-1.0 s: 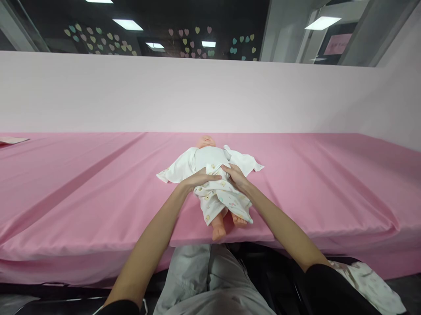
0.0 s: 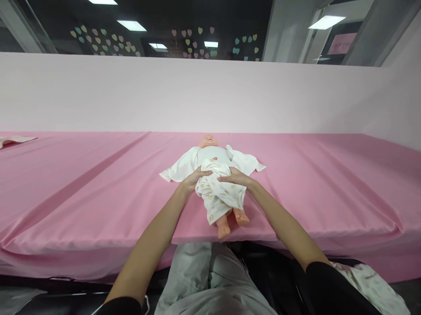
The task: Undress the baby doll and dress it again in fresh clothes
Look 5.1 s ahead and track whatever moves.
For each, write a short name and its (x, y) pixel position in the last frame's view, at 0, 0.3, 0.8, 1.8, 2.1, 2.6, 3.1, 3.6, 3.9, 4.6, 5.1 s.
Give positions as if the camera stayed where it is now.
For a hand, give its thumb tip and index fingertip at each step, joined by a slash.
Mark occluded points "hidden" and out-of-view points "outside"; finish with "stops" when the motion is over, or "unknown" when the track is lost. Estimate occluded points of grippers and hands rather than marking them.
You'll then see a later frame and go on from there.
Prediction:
baby doll: (216, 171) (216, 171) (216, 171) (216, 171) (216, 171) (216, 171) (215, 170) (214, 165) (215, 163) (217, 161) (215, 166)
white patterned baby pants: (218, 190) (215, 191) (214, 189) (215, 189) (216, 190) (214, 188) (213, 186) (210, 188) (217, 192) (214, 171) (215, 178)
left hand: (214, 173)/(219, 162) (217, 171)/(221, 167) (215, 172)/(219, 162) (220, 174)/(221, 163) (222, 177)/(225, 166) (203, 173)/(215, 165) (207, 172)/(214, 164) (206, 181)/(213, 173) (214, 183)/(229, 186) (215, 146)/(221, 139) (219, 151)/(225, 147)
right hand: (218, 180)/(215, 173) (221, 168)/(219, 168) (219, 177)/(219, 173) (219, 171)/(221, 169) (221, 172)/(225, 173) (241, 174)/(232, 175) (236, 183)/(225, 171) (228, 166)/(223, 164) (227, 165)/(226, 163) (227, 172)/(224, 160) (231, 176)/(225, 168)

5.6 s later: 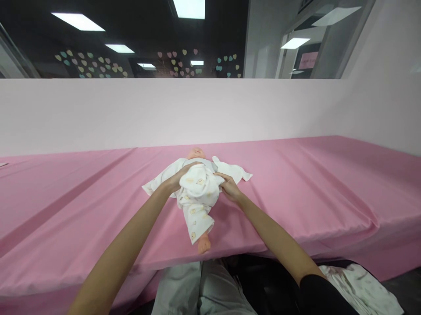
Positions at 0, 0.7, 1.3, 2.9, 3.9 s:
white patterned baby pants: (199, 195) (205, 199) (201, 195) hidden (214, 211)
left hand: (200, 171)/(200, 169) (207, 190)/(212, 181) (207, 168)/(205, 159) (231, 225)/(231, 221) (204, 191)/(209, 186)

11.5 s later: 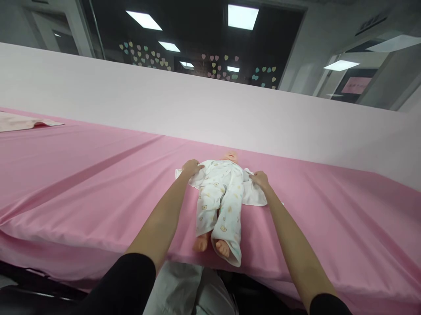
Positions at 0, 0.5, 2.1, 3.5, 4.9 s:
left hand: (204, 166)/(200, 167) (207, 158)/(202, 159) (221, 175)/(226, 173) (233, 161)/(232, 163) (228, 160)/(228, 162)
right hand: (251, 177)/(253, 179) (257, 171)/(257, 178) (229, 161)/(230, 162) (240, 164)/(238, 161) (233, 162)/(236, 163)

